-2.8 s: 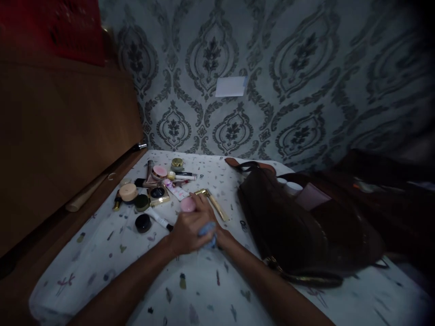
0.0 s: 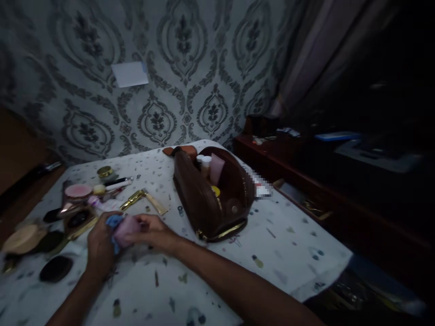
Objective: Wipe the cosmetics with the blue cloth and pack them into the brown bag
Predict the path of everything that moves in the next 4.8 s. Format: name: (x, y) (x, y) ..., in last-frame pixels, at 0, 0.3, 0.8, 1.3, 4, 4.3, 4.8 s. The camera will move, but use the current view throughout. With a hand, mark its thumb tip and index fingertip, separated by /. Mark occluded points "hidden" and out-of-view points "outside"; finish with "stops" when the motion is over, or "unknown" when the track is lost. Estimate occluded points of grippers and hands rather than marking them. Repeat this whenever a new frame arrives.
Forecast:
blue cloth: (114, 227) (111, 227) (110, 231) (111, 230) hidden (110, 240) (111, 241)
left hand: (106, 222)/(117, 218) (101, 223)/(120, 214) (119, 223)/(124, 214) (116, 220)/(124, 216) unknown
right hand: (122, 243)/(124, 225) (127, 225)/(123, 227) (126, 221)/(129, 224) (116, 244)/(129, 220) (116, 253)/(120, 218) (113, 250)/(119, 220) (117, 242)/(127, 214)

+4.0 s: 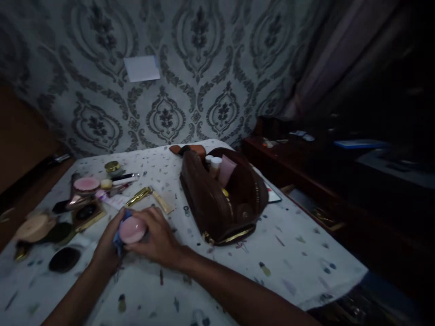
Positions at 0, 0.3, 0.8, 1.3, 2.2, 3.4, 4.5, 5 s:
blue cloth: hidden (118, 236) (118, 237) (123, 235) (131, 231) (127, 227) hidden hidden
round pink jar: (133, 230) (130, 230) (128, 225) (143, 210) (139, 210) (137, 233) (138, 222) (133, 221)
right hand: (123, 249)/(128, 215) (122, 247)/(128, 217) (125, 239)/(135, 212) (138, 221)/(149, 205) (137, 222)/(147, 203) (136, 238)/(133, 222) (129, 243)/(138, 208) (123, 242)/(129, 206)

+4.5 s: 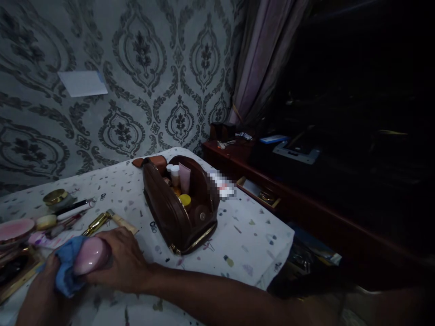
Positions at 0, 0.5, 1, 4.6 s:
blue cloth: hidden hidden (118, 242) (178, 227)
round pink jar: (92, 256) (80, 258) (135, 195) hidden
right hand: (80, 288)/(90, 239) (66, 291)/(72, 241) (121, 217)/(133, 172) (192, 210)/(187, 205)

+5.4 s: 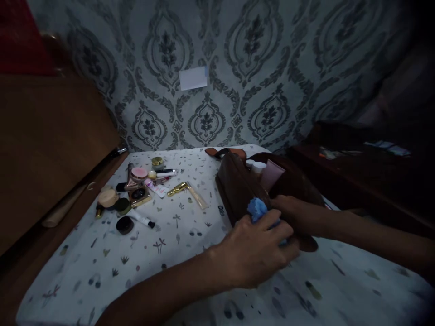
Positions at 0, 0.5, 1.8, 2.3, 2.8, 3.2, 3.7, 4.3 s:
blue cloth: (260, 213) (197, 190) (168, 212) (174, 210) (172, 207) (175, 196) (178, 207) (177, 206)
square gold and black compact: (139, 196) (139, 196) (178, 217) (181, 216) (183, 216) (191, 224) (185, 221) (185, 218)
left hand: (282, 248)/(292, 242) (217, 212)/(231, 202) (176, 198)/(177, 202) (180, 198)/(178, 199) (179, 196)/(178, 201) (193, 210)/(194, 205) (182, 199)/(181, 207) (179, 194)/(179, 202)
right hand: (273, 214)/(269, 222) (275, 205)/(264, 203) (185, 233)/(185, 213) (188, 232)/(189, 202) (191, 221)/(193, 201) (191, 223)/(192, 216) (190, 224)/(191, 210) (192, 220)/(194, 207)

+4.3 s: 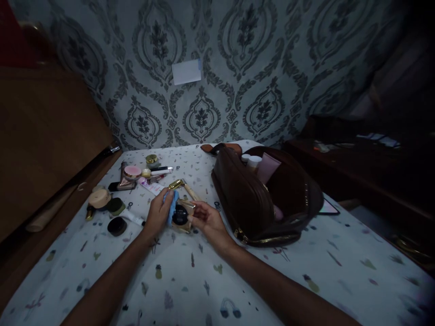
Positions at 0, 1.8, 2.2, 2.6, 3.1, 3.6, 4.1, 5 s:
blue cloth: (172, 204) (179, 199) (178, 200) (169, 199) (178, 196) (174, 200) (171, 204) (174, 201)
square gold and black compact: (181, 216) (194, 211) (196, 209) (191, 206) (193, 205) (194, 203) (190, 201) (186, 213)
left hand: (173, 191)/(173, 200) (181, 201)/(184, 188) (189, 212)/(184, 190) (179, 199)/(174, 196) (181, 205)/(182, 187) (183, 203)/(177, 194) (175, 195)/(177, 191) (178, 198)/(181, 193)
right hand: (187, 218)/(189, 204) (201, 199)/(199, 204) (202, 198)/(202, 201) (199, 202)/(200, 205) (192, 209)/(195, 196) (186, 219)/(195, 199) (187, 215)/(190, 201) (192, 208)/(185, 214)

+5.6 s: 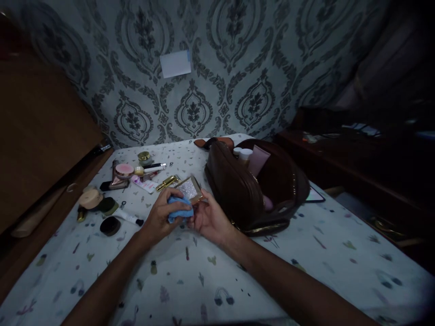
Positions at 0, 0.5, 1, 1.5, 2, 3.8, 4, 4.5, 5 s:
blue cloth: (179, 209) (162, 201) (160, 201) (159, 201) (159, 200) hidden (196, 184) (245, 184) (237, 188)
square gold and black compact: (188, 191) (186, 196) (178, 205) (175, 203) (175, 209) (196, 182) (223, 164) (283, 153) hidden
left hand: (185, 213)/(190, 209) (166, 192)/(165, 189) stops
right hand: (198, 188)/(188, 199) (199, 189)/(181, 204) (184, 207)/(177, 202) (177, 219)/(187, 186) (179, 221)/(181, 192) (201, 201)/(200, 158) (229, 181)/(230, 137) (293, 169)/(283, 132) (280, 185)/(269, 174)

